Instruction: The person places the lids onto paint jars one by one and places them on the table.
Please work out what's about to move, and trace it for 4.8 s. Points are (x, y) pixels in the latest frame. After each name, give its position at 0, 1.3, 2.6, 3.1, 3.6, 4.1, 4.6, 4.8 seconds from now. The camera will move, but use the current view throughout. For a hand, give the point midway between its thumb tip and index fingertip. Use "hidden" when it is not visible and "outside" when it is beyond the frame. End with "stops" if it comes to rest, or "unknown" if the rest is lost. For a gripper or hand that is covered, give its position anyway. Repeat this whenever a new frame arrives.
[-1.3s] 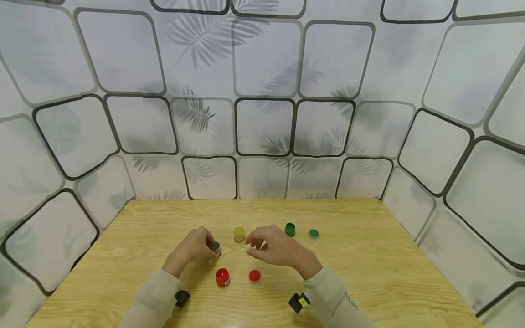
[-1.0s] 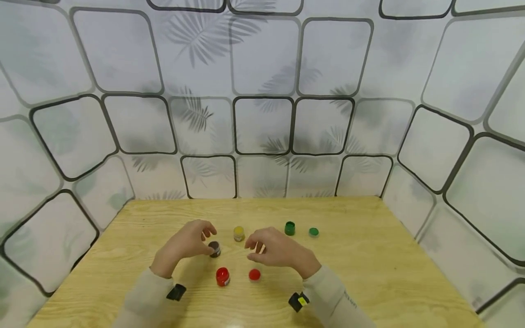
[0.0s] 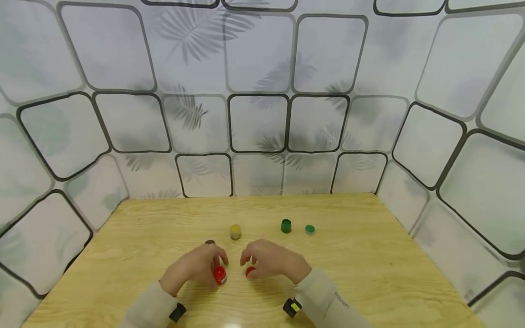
red paint jar: (220, 275) (226, 256) (235, 261) stops
red jar lid: (250, 272) (250, 272) (248, 254) (245, 257) stops
left hand: (222, 277) (228, 261) (239, 266) (240, 268) stops
right hand: (245, 271) (247, 276) (244, 259) (242, 260) stops

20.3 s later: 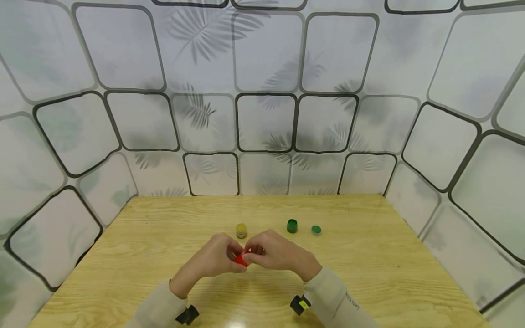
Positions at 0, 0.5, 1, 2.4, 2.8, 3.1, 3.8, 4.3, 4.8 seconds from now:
red paint jar: (240, 261) (242, 259) (241, 259) (242, 263) (241, 264) (242, 266) (240, 269) stops
red jar lid: (245, 255) (247, 255) (247, 256) (247, 259) (245, 261) (243, 264) (240, 265) (239, 270) (239, 270)
left hand: (248, 264) (247, 264) (246, 264) (248, 266) (244, 268) (244, 271) (240, 272) (252, 255) (281, 230)
right hand: (244, 257) (245, 257) (246, 259) (245, 261) (256, 247) (265, 239) (267, 240) (292, 226) (309, 222)

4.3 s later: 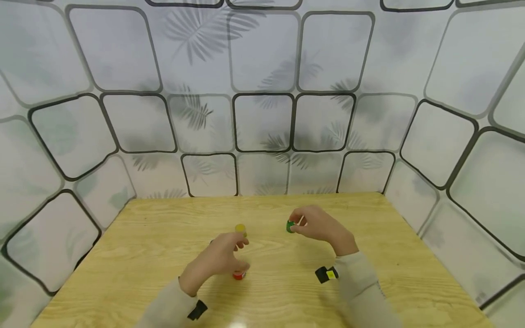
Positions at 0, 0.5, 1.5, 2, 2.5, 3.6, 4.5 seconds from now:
green paint jar: (290, 227) (290, 227) (292, 224) (293, 228) (286, 236) (270, 246) (266, 240)
green jar lid: (315, 229) (315, 229) (315, 229) (315, 229) (315, 228) (307, 229) (284, 227)
left hand: (250, 255) (280, 229) (292, 227) (292, 231) (287, 243) (272, 252) (269, 245)
right hand: (290, 226) (308, 222) (313, 222) (312, 224) (308, 231) (302, 232) (279, 231)

